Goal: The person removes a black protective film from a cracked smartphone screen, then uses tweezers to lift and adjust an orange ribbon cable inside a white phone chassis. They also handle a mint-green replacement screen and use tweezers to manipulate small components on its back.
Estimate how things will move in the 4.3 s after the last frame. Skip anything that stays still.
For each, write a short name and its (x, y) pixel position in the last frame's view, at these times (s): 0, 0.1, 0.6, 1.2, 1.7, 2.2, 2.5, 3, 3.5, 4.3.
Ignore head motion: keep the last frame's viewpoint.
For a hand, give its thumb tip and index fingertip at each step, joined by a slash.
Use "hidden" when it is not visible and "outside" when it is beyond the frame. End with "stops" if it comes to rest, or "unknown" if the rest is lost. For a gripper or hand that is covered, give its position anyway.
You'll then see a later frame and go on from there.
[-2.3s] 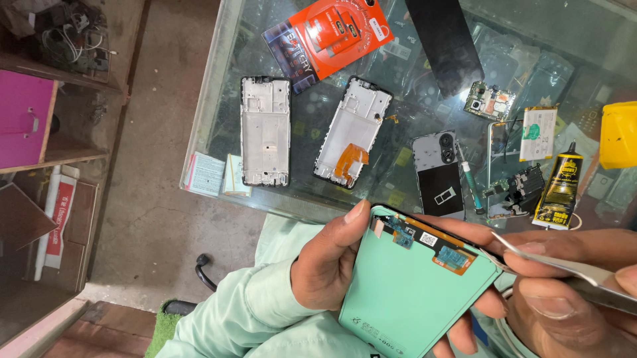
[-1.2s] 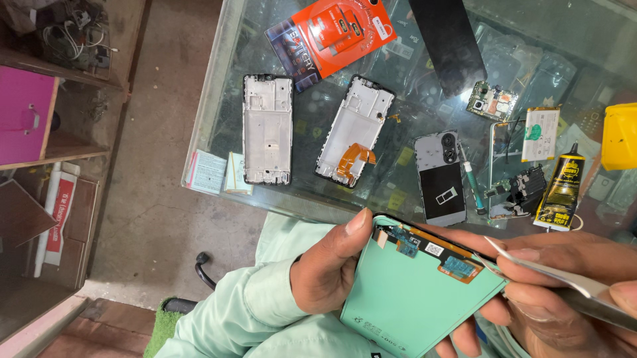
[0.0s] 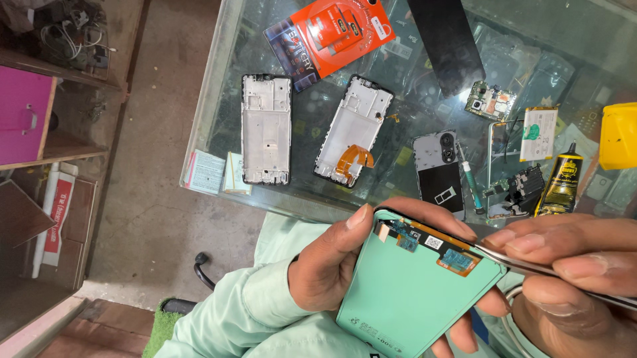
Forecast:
metal tweezers: (577, 283) (577, 284) (575, 273) (575, 271) (575, 270) (574, 271) (574, 270) (576, 266) (576, 262) (580, 254)
right hand: (553, 283)/(580, 257) (552, 279)/(580, 254) (553, 277)/(581, 252) (557, 271)/(586, 248) (555, 271)/(577, 244) (553, 270)/(564, 255) (548, 266)/(541, 244) (542, 261)/(527, 237) (551, 268)/(566, 244) (551, 255)/(581, 241)

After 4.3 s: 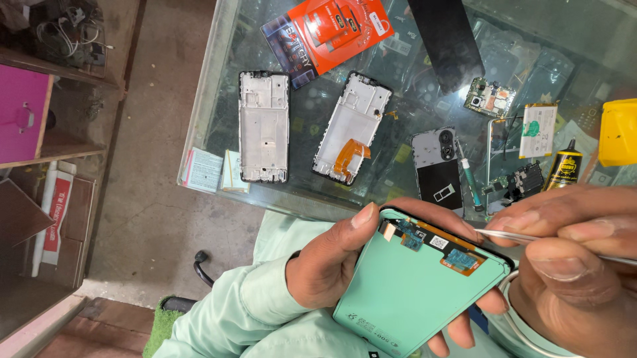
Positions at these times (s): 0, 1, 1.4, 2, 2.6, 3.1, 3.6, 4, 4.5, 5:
metal tweezers: (582, 249) (573, 220) (584, 250) (583, 255) (577, 253) (577, 252) (589, 250) (588, 252) (584, 254) (583, 255)
left hand: (366, 200)/(460, 245) (386, 208)/(464, 249) (362, 188)/(453, 227) (363, 190)/(454, 230) (368, 190)/(455, 232) (372, 193)/(459, 234) (371, 194)/(456, 239) (371, 193)/(458, 235) (376, 193)/(461, 233) (378, 194)/(468, 233)
right hand: (552, 250)/(583, 236) (531, 244)/(593, 222) (558, 258)/(591, 226) (549, 254)/(574, 228) (554, 253)/(579, 234) (552, 249)/(581, 230) (562, 254)/(586, 227) (569, 262)/(582, 228) (560, 252)/(583, 233) (562, 253)/(583, 229)

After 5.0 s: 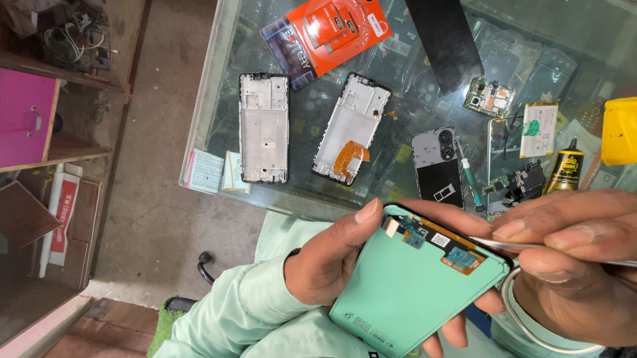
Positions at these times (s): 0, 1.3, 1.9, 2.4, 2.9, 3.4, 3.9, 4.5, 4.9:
mint-green replacement phone screen: (414, 283) (410, 284) (413, 286) (414, 286) (414, 285) (407, 280) (411, 281) (368, 196) (371, 190)
metal tweezers: (577, 256) (578, 271) (577, 273) (577, 273) (576, 270) (571, 260) (571, 260) (601, 192) (581, 202)
left hand: (372, 196)/(462, 234) (367, 196)/(465, 231) (371, 193)/(471, 233) (371, 193)/(469, 231) (371, 193)/(471, 234) (367, 193)/(460, 220) (371, 194)/(463, 223) (304, 120)/(397, 111) (295, 113)/(397, 124)
right hand: (556, 254)/(576, 229) (551, 264)/(574, 243) (542, 262)/(571, 246) (551, 266)/(576, 243) (544, 264)/(573, 242) (540, 254)/(565, 234) (541, 251)/(568, 234) (571, 200)/(581, 190) (550, 190)/(542, 181)

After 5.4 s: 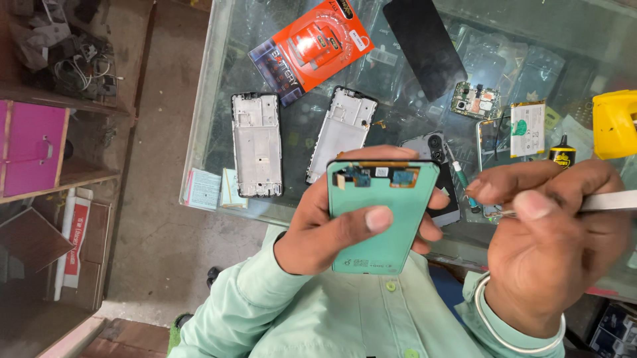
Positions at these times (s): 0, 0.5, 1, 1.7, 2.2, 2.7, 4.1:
mint-green replacement phone screen: (376, 219) (393, 211) (397, 207) (385, 211) (380, 209) (300, 166) (307, 134)
metal tweezers: (587, 203) (580, 189) (578, 181) (565, 177) (561, 177) (531, 169) (383, 167)
left hand: (375, 206)/(403, 155) (397, 223)/(420, 182) (397, 221)/(422, 180) (386, 220)/(411, 181) (383, 219)/(412, 176) (264, 124)/(316, 101) (294, 141)/(303, 121)
right hand: (538, 199)/(547, 223) (465, 195)/(529, 201) (470, 193)/(529, 197) (455, 194)/(516, 195) (451, 197)/(517, 188) (483, 176)/(493, 188) (387, 158)/(407, 176)

